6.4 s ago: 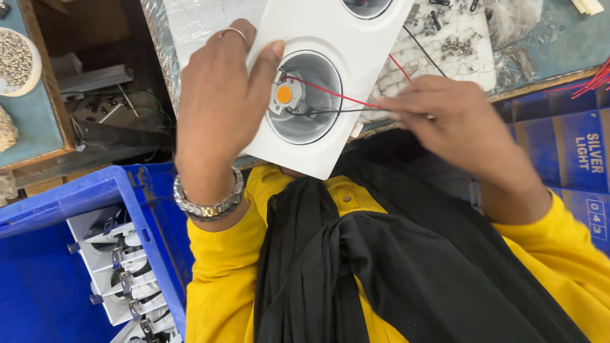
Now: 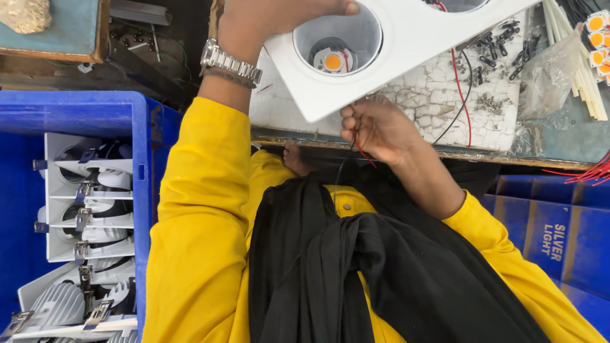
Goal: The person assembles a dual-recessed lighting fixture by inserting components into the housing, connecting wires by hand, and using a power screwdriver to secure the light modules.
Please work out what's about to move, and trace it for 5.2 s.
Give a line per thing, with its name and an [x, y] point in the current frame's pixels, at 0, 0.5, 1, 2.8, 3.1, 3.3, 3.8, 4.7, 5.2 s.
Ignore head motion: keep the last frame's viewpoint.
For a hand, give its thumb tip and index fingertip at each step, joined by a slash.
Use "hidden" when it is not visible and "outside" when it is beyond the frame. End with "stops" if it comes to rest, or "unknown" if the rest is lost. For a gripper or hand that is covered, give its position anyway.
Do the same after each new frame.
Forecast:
white dual-recessed light housing: hidden [409, 32] [421, 19] stops
LED chip module with red and black wires: [333, 62] [339, 66] [370, 107] [366, 120] [369, 121] [368, 123] [397, 97] [396, 113] [383, 118]
white insulating sleeve tube: hidden hidden hidden hidden outside [542, 132] [453, 136] [446, 138] [477, 164]
right hand: [357, 103]/[349, 104] [352, 115]/[348, 116] [376, 115]/[364, 114] unknown

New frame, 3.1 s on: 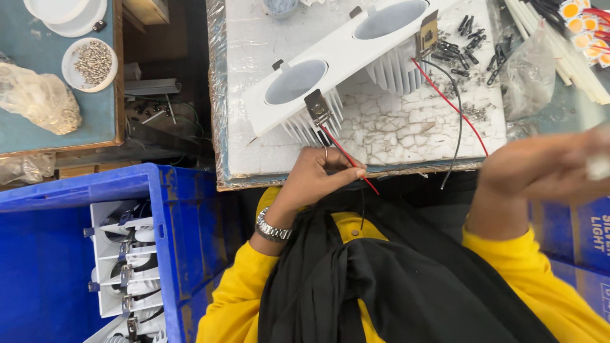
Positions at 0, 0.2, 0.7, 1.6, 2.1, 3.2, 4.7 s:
white dual-recessed light housing: [343, 57] [343, 57] [343, 57] [343, 57] [343, 57] [346, 49] [406, 85]
LED chip module with red and black wires: [338, 146] [335, 149] [341, 126] [347, 140] [347, 142] hidden [352, 134]
white insulating sleeve tube: [591, 129] [502, 129] [416, 148] [412, 150] [445, 171] [414, 127] hidden
left hand: [360, 173]/[359, 171] [363, 184]/[364, 186] [360, 136]/[355, 132] [371, 147]/[366, 144] [388, 162]/[387, 153] [248, 111]/[260, 80] [390, 193]/[373, 157]
right hand: [557, 137]/[578, 118] [505, 152]/[504, 137] [417, 161]/[415, 144] [415, 157]/[415, 143] [409, 166]/[410, 155] [337, 135]/[331, 124] [398, 183]/[396, 179]

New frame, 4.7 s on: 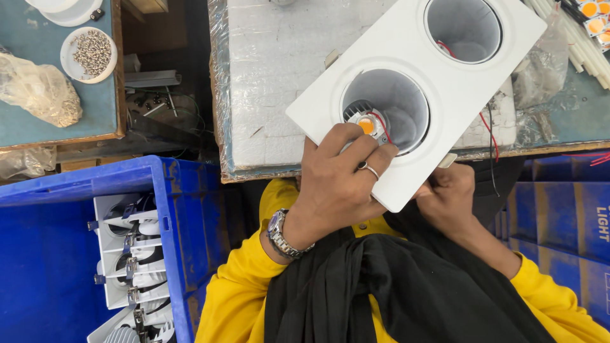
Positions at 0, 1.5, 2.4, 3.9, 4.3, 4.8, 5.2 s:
white dual-recessed light housing: [424, 74] [404, 79] [432, 100] [390, 32] [399, 24] [394, 34] [393, 41]
LED chip module with red and black wires: [366, 125] [348, 127] [359, 131] hidden hidden hidden hidden
white insulating sleeve tube: hidden hidden hidden [432, 128] [530, 133] [482, 132] [452, 132]
left hand: [407, 183]/[391, 146] [355, 170]/[351, 154] [359, 181]/[366, 172] [373, 90]/[349, 80] [405, 81]/[383, 64] [392, 106]/[381, 97] [393, 119]/[387, 102]
right hand: [411, 176]/[409, 171] [387, 169]/[382, 179] [401, 181]/[400, 162] [404, 106]/[403, 101] [436, 89]/[438, 92] [426, 104]/[424, 116] [422, 120]/[428, 115]

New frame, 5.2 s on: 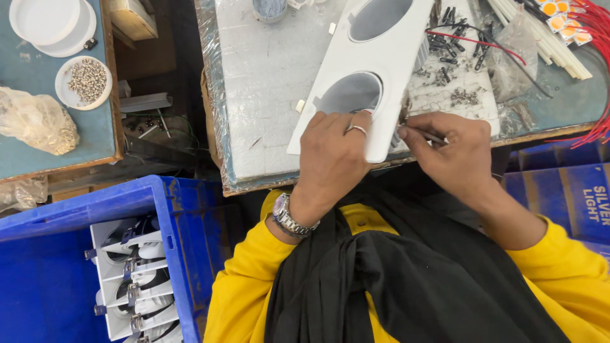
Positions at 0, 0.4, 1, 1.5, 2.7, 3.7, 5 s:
white dual-recessed light housing: [367, 57] [379, 63] [392, 71] [403, 54] [384, 70] [375, 70] [380, 88]
LED chip module with red and black wires: hidden [371, 125] [367, 136] [365, 115] [346, 124] [327, 112] [340, 115]
white insulating sleeve tube: [434, 139] [432, 169] [430, 199] hidden [398, 191] [369, 182] hidden
left hand: [375, 132]/[366, 117] [386, 154]/[385, 138] [381, 171]/[384, 157] [375, 151]/[378, 140] [367, 198]/[357, 148] [327, 75]/[302, 40] [334, 91]/[302, 80]
right hand: [404, 130]/[409, 124] [417, 145]/[420, 150] [419, 158]/[415, 154] [414, 149]/[418, 151] [390, 156]/[380, 153] [362, 160]/[355, 156] [374, 161]/[381, 147]

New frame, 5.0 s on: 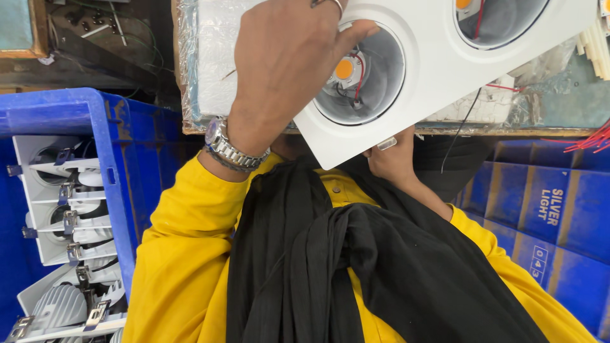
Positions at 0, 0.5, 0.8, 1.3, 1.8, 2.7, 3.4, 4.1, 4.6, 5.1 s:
white dual-recessed light housing: [429, 43] [429, 43] [430, 38] [419, 39] [416, 44] [410, 42] [418, 44] [413, 41] [415, 38] [417, 45]
white insulating sleeve tube: hidden hidden hidden [370, 155] [390, 168] [376, 166] [378, 173] [364, 166] [365, 167] [368, 176]
left hand: [371, 31]/[334, 5] [375, 31]/outside [361, 67]/[365, 46] [338, 78]/[331, 82] [336, 72]/[329, 79] [315, 77]/[319, 80] [349, 81]/[340, 88] [340, 67]/[328, 69] [337, 66]/[334, 68] [437, 13]/outside
right hand: [368, 130]/[380, 117] [367, 133]/[371, 129] [365, 133]/[369, 121] [373, 158]/[363, 157] [415, 196]/[411, 201] [399, 202]/[402, 197] [364, 155]/[369, 147] [379, 196]/[375, 192] [386, 205]/[376, 190] [539, 96]/outside

